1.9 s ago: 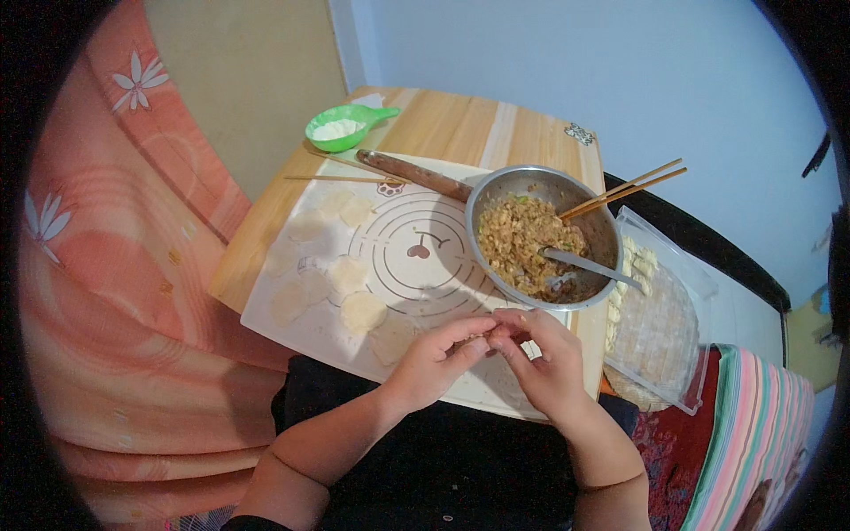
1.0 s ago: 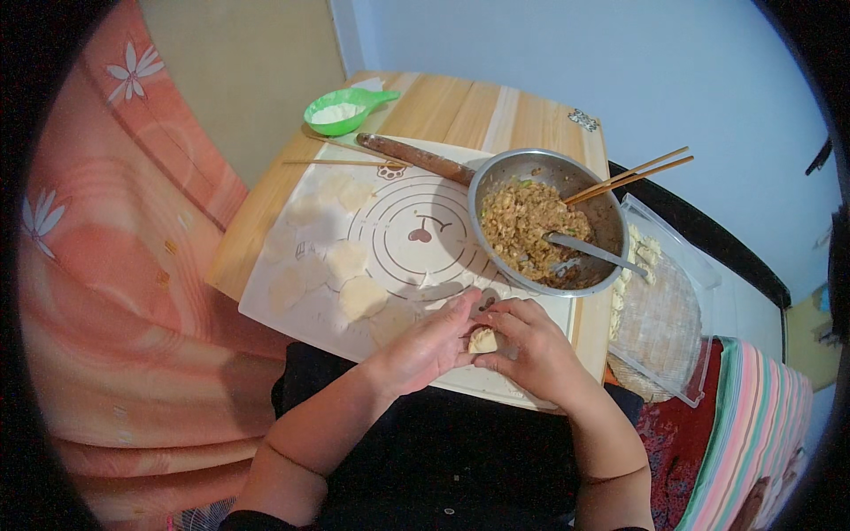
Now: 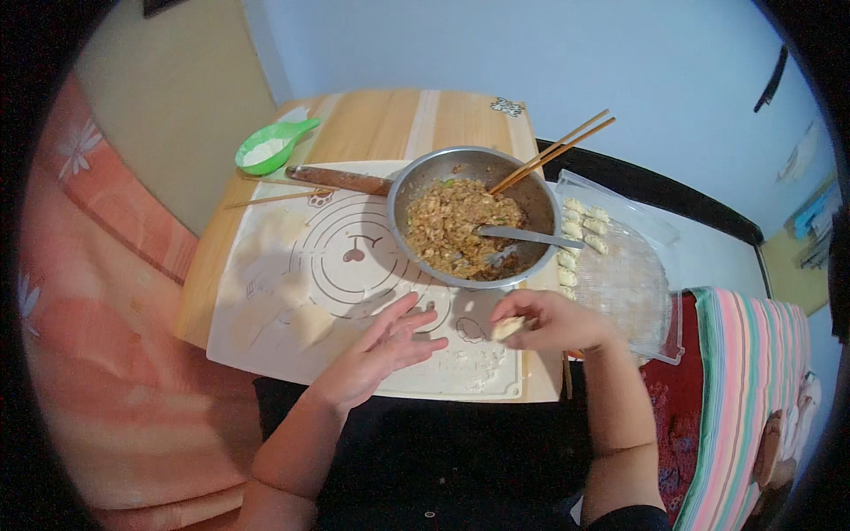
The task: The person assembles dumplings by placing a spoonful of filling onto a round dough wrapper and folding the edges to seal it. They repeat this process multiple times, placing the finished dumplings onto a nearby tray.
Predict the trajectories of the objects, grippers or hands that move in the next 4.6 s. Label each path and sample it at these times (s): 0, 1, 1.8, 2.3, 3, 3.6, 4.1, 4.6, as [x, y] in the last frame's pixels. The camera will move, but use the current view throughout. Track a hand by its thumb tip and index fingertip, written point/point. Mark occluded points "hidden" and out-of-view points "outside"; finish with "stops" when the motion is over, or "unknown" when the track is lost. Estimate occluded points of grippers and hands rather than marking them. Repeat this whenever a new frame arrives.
pleated dumpling: [507, 327] [596, 247] [591, 261] [591, 258] stops
round dough wrapper: [284, 291] [284, 291] [284, 291] [284, 291] [298, 289] [350, 321] [412, 334] [412, 326]
left hand: [412, 332]/[416, 296] [387, 295]/[383, 271] [374, 296]/[375, 270] [367, 291]/[366, 267] [294, 281]/[289, 267] [369, 315]/[369, 301] [409, 328]/[411, 303] [394, 308]/[397, 303]
right hand: [509, 348]/[496, 326] [600, 252]/[602, 236] [590, 271]/[593, 250] [585, 260]/[589, 240] [478, 355]/[474, 337] [420, 292]/[385, 316] [425, 311]/[417, 305] [412, 329]/[426, 278]

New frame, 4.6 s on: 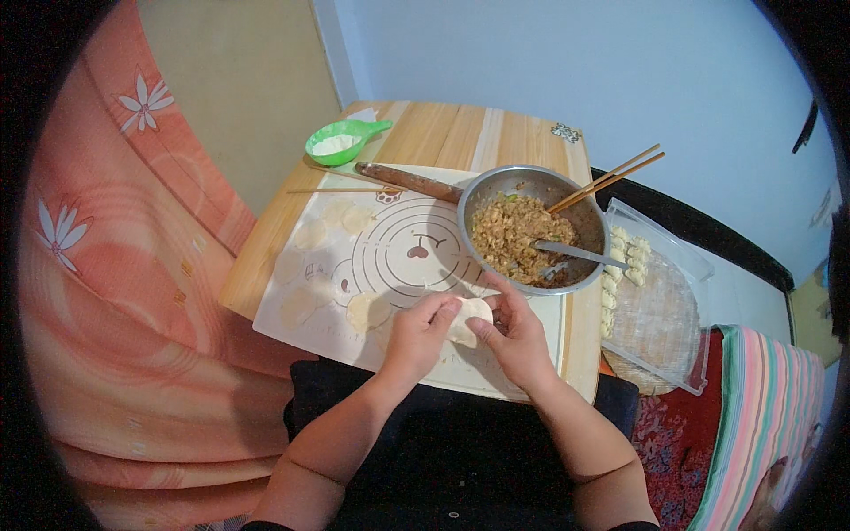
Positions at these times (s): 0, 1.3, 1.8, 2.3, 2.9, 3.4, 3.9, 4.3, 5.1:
round dough wrapper: [469, 321] [473, 329] [466, 316] [436, 288] [444, 285] [438, 286] stops
flat metal filling spatula: [580, 254] [580, 254] [580, 254] [580, 254] [563, 246] [558, 263] [566, 257] [550, 268] [559, 232]
left hand: [453, 303]/[455, 300] [464, 329]/[469, 307] [444, 311]/[478, 312] [433, 282]/[449, 273] [438, 276]/[457, 268] [417, 270]/[449, 269] [413, 271]/[449, 272] [409, 271]/[447, 270] unknown
right hand: [468, 324]/[486, 279] [485, 310]/[482, 319] [476, 347]/[463, 331] [623, 278]/[640, 246] [560, 248]/[567, 241] [574, 263]/[572, 262] [585, 261]/[581, 255] [566, 262]/[562, 262] [577, 230]/[572, 227]

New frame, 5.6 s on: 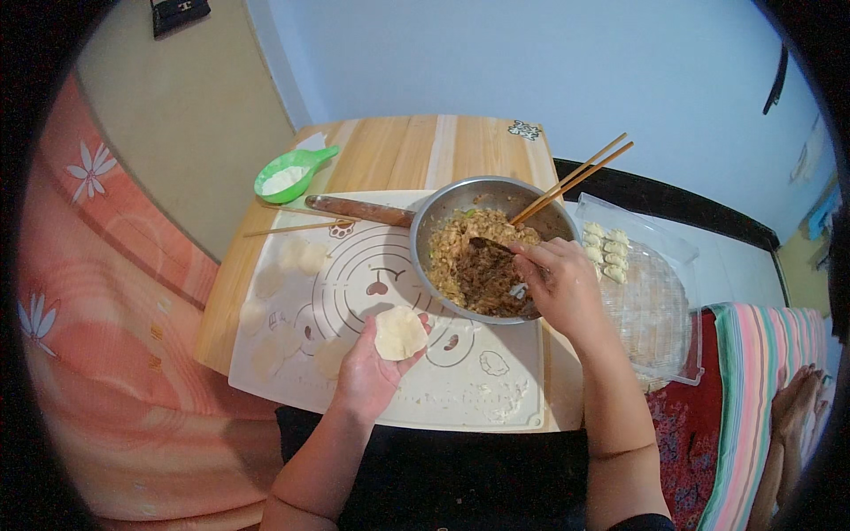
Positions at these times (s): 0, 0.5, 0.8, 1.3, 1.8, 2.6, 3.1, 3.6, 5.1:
round dough wrapper: [400, 333] [399, 335] [402, 334] [416, 337] [435, 328] [429, 328] [435, 326] [438, 330] [439, 334]
flat metal filling spatula: [509, 251] [541, 280] [513, 288] [514, 281] [524, 281] [483, 324] [490, 315] [517, 295] [477, 358]
left hand: [367, 315]/[407, 309] [363, 318]/[407, 311] [369, 318]/[406, 308] [384, 320]/[421, 313] [402, 314]/[436, 304] [394, 309]/[429, 299] [399, 308]/[436, 298] [401, 311]/[442, 302] [397, 314]/[445, 305]
right hand: [524, 261]/[519, 252] [562, 280]/[558, 275] [532, 288]/[523, 281] [547, 268]/[529, 268] [556, 268]/[538, 269] [527, 354]/[510, 336] [538, 347]/[525, 326] [566, 328]/[551, 309] [513, 413]/[498, 388]

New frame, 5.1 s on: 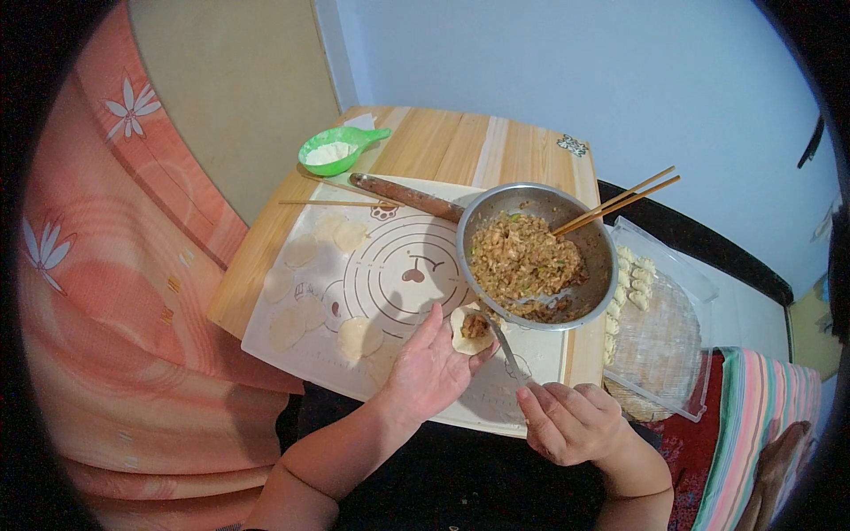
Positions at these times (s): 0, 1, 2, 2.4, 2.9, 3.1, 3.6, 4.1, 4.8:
round dough wrapper: [471, 329] [450, 314] [456, 313] [450, 312] [459, 319] [465, 321] [449, 326] [437, 324] [442, 333]
flat metal filling spatula: [510, 357] [518, 306] [521, 337] [522, 298] [552, 297] [556, 294] [502, 335] [484, 340] [602, 282]
left hand: [434, 303]/[481, 302] [414, 296]/[452, 290] [414, 293]/[457, 287] [411, 291]/[454, 285] [420, 297]/[461, 293] [427, 298]/[468, 294] [406, 302]/[457, 302] [394, 298]/[445, 295] [405, 304]/[457, 310]
right hand: [535, 416]/[527, 389] [548, 323]/[541, 305] [548, 372]/[538, 343] [546, 317]/[542, 303] [600, 294]/[580, 289] [608, 291]/[589, 286] [549, 378]/[535, 353] [533, 389]/[513, 373] [623, 296]/[618, 291]

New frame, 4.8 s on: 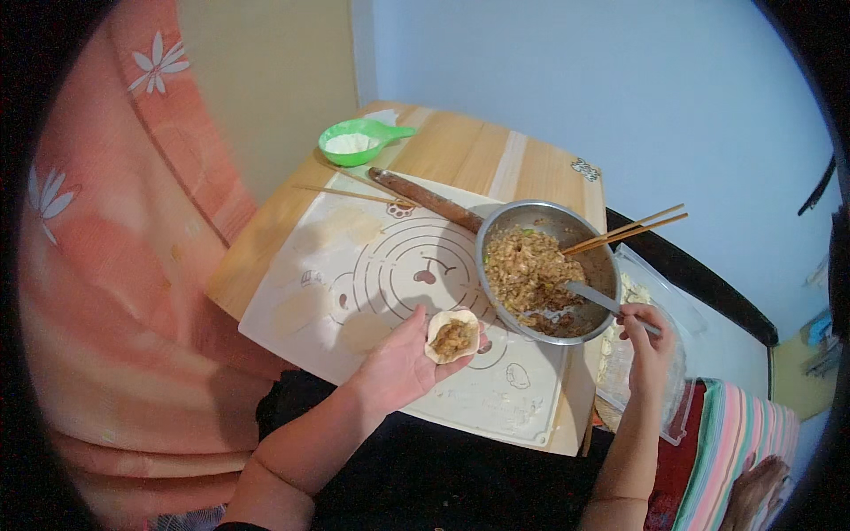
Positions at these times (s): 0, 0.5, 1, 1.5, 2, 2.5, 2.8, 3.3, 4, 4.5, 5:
round dough wrapper: [453, 336] [467, 353] [474, 367] [473, 355] [470, 363] [477, 373] [476, 377] [477, 380] [474, 373] stops
left hand: [420, 304]/[469, 315] [427, 315]/[485, 328] [437, 336]/[492, 345] [448, 331]/[495, 334] [445, 342]/[491, 333] [466, 358]/[491, 339] [465, 360]/[474, 322] [482, 400]/[489, 350] [464, 391]/[470, 348] [459, 387]/[460, 348] [461, 391]/[463, 352]
right hand: [626, 320]/[622, 315] [609, 349]/[637, 327] [483, 408]/[470, 394] [479, 393]/[468, 381] [477, 389]/[485, 383] [492, 380]/[499, 373] [487, 380]/[492, 373] [490, 383]/[499, 374] [495, 396]/[507, 382] [499, 394]/[506, 371] [506, 389]/[512, 368]

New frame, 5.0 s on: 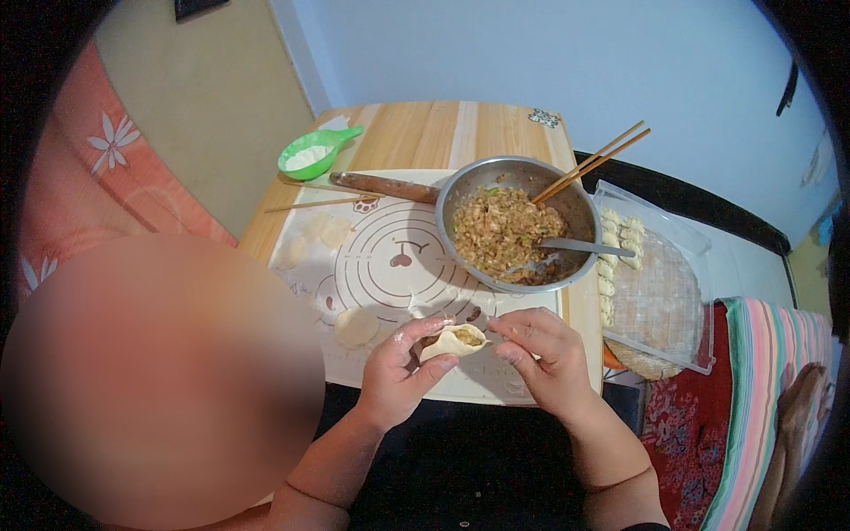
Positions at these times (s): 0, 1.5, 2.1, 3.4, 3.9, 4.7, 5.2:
round dough wrapper: [454, 341] [465, 352] [463, 354] [465, 360] [461, 363] [465, 347] [473, 344]
left hand: [451, 362]/[443, 323] [464, 374]/[464, 333] [466, 370]/[464, 332] [474, 373]/[463, 349] [477, 377]/[470, 355] [481, 366]/[475, 316] [480, 369]/[483, 323]
right hand: [494, 350]/[493, 327] [494, 361]/[496, 346] [489, 367]/[487, 345] [493, 360]/[498, 341] [489, 364]/[489, 343] [489, 361]/[489, 331] [494, 356]/[498, 341]

